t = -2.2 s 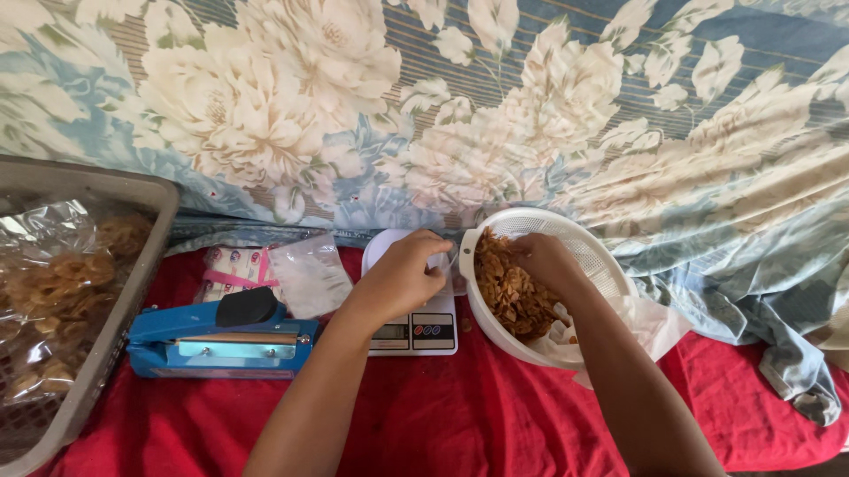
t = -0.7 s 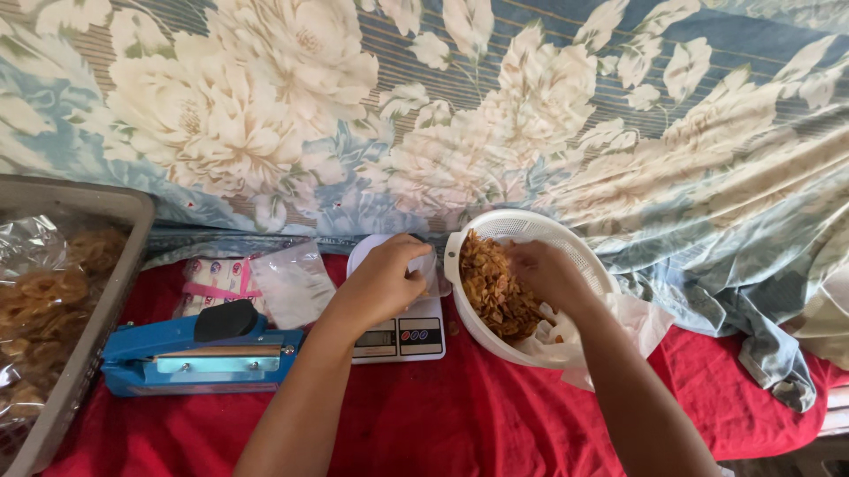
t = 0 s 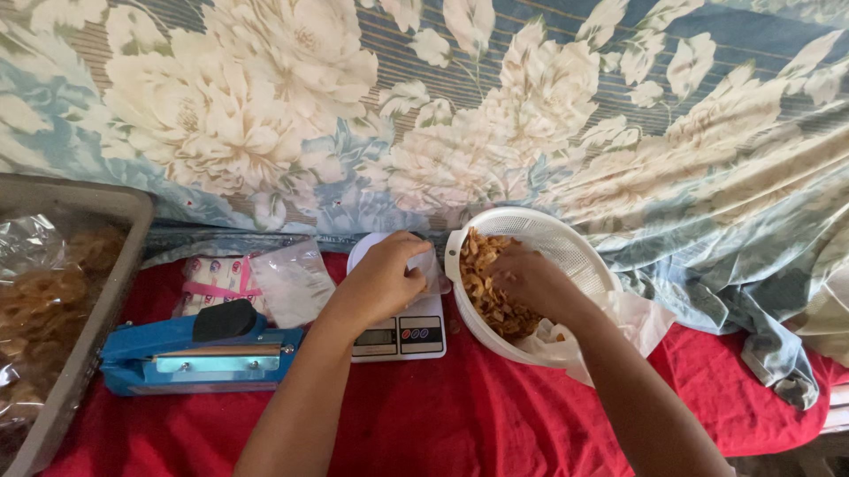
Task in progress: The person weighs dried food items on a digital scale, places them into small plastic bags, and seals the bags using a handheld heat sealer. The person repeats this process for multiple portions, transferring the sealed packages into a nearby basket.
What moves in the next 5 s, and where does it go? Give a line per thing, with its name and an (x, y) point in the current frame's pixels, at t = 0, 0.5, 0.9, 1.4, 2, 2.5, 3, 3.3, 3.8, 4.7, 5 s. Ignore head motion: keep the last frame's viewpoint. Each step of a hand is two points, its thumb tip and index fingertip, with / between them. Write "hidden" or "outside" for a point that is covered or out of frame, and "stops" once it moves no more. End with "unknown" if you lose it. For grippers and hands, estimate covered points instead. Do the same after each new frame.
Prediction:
left hand: (419, 271)/(429, 241) (415, 275)/(427, 248) (420, 276)/(431, 246) (437, 292)/(445, 268) (425, 281)/(435, 249) (426, 284)/(434, 252) (433, 285)/(440, 261) (443, 280)/(442, 259) (423, 277)/(436, 246) (433, 283)/(443, 256) (433, 286)/(441, 263)
right hand: (494, 282)/(486, 275) (534, 256)/(527, 246) (481, 276)/(486, 265) (462, 277)/(455, 262) (514, 235)/(511, 229) (501, 246)/(497, 242) (495, 238)/(487, 230) (456, 270)/(444, 256) (495, 309)/(475, 284) (475, 274)/(466, 267) (479, 261)/(476, 250)

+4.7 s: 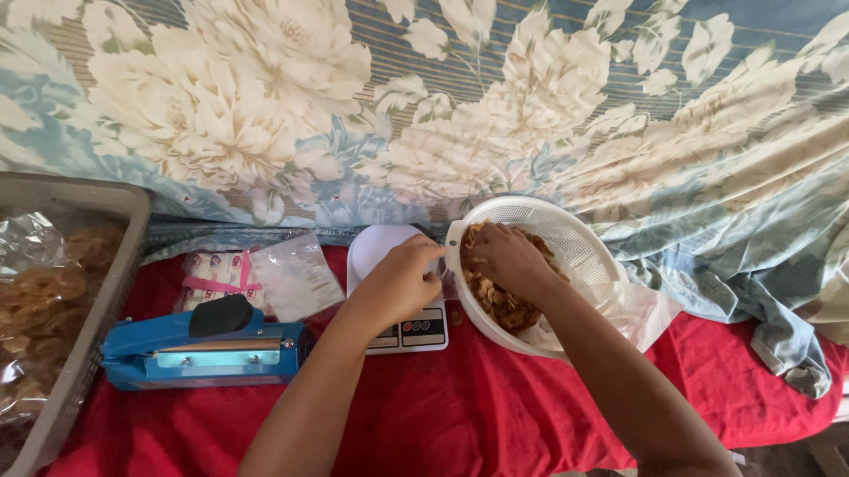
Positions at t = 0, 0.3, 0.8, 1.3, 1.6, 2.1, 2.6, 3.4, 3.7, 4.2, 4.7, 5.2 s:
right hand: (477, 267)/(468, 259) (481, 254)/(478, 243) (484, 286)/(474, 277) (501, 272)/(496, 273) (498, 271)/(495, 273) (489, 280)/(484, 271) (500, 253)/(495, 237) (486, 281)/(481, 271) (493, 323)/(476, 300) (511, 273)/(503, 264) (518, 261)/(513, 259) (508, 287)/(507, 282)

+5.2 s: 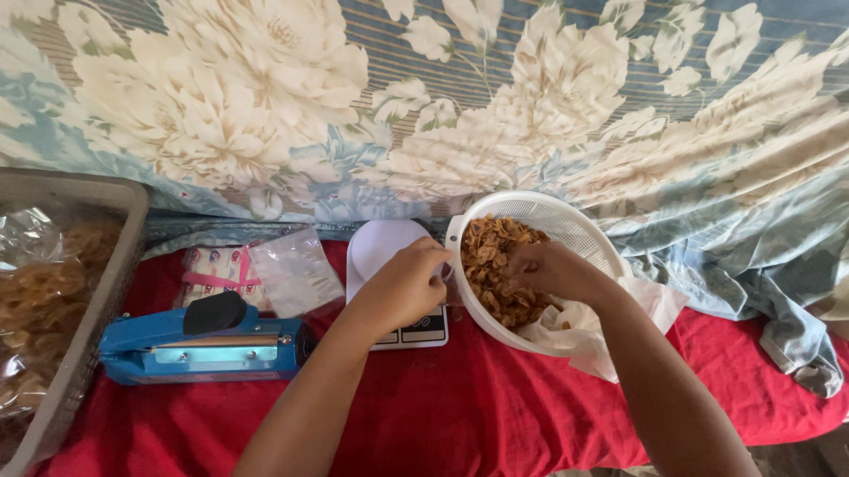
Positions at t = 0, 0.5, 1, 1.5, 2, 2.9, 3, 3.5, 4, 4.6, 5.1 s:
left hand: (437, 282)/(453, 258) (437, 279)/(448, 244) (433, 277)/(444, 243) (432, 278)/(443, 245) (438, 280)/(451, 253) (426, 268)/(441, 240) (426, 270)/(441, 241) (423, 269)/(437, 239) (425, 267)/(440, 239) (426, 269)/(440, 242) (429, 272)/(442, 245)
right hand: (512, 281)/(511, 275) (497, 247)/(492, 239) (507, 271)/(507, 260) (514, 278)/(508, 270) (506, 281)/(507, 276) (482, 303)/(463, 283) (500, 307)/(478, 286) (499, 312)/(477, 293) (513, 255)/(507, 251) (500, 275)/(497, 271) (506, 269)/(499, 268)

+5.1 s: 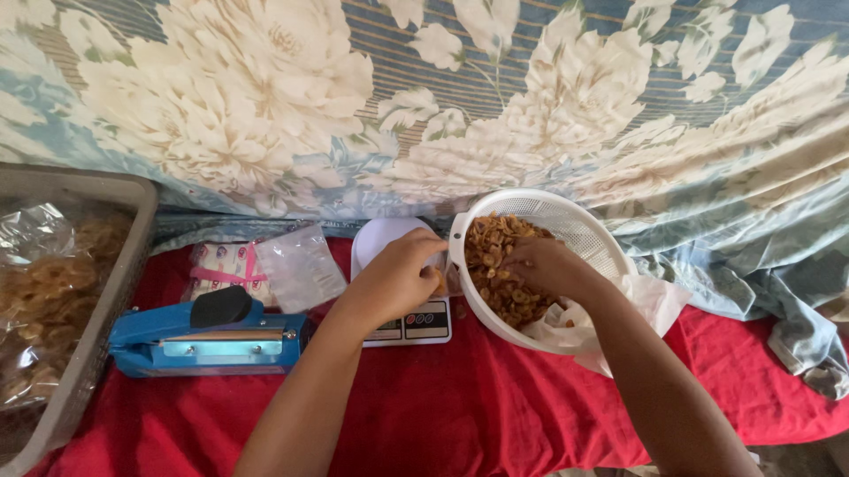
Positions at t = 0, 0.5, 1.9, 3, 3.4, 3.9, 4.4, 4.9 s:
left hand: (431, 272)/(445, 246) (433, 274)/(445, 251) (433, 267)/(445, 238) (438, 275)/(449, 245) (441, 277)/(455, 257) (432, 271)/(445, 246) (448, 282)/(457, 255) (444, 268)/(456, 238)
right hand: (509, 268)/(502, 267) (472, 259)/(455, 244) (517, 267)/(504, 240) (537, 242)/(525, 235) (469, 269)/(452, 251) (502, 266)/(501, 257) (482, 260)/(466, 246) (520, 289)/(513, 275)

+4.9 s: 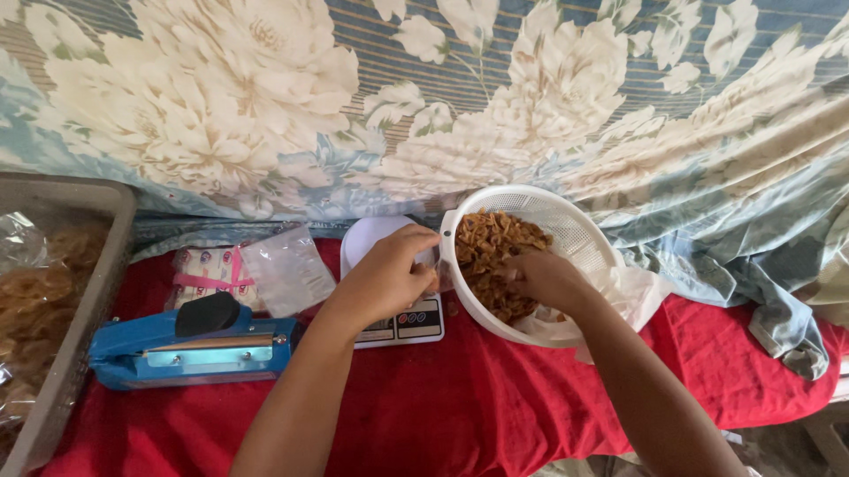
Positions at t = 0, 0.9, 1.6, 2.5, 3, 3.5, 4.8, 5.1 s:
right hand: (509, 285)/(502, 271) (477, 256)/(469, 247) (480, 263)/(468, 248) (516, 263)/(509, 256) (492, 243)/(482, 232) (518, 245)/(515, 240) (509, 250)/(502, 234) (504, 252)/(507, 246)

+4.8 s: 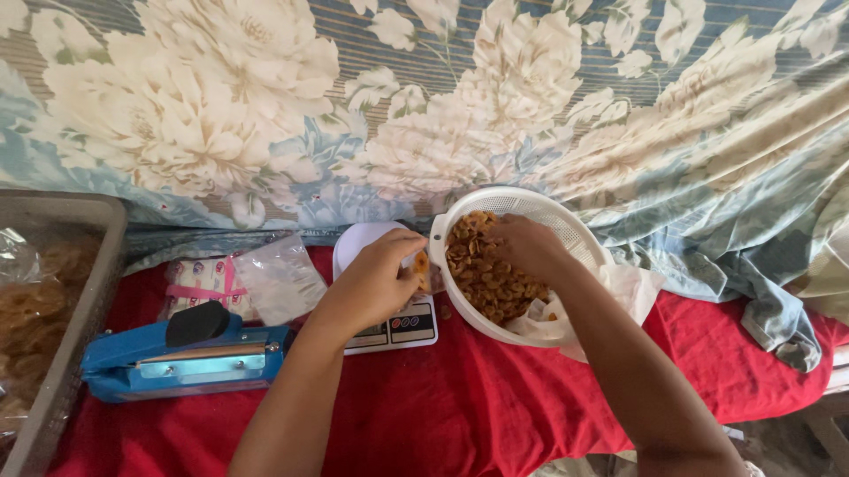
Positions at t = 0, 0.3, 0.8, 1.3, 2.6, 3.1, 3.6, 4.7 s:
right hand: (498, 252)/(490, 236) (492, 252)/(495, 246) (460, 233)/(460, 221) (487, 236)/(488, 230) (469, 244)/(459, 237) (511, 241)/(486, 237) (500, 251)/(471, 233) (493, 244)/(490, 239)

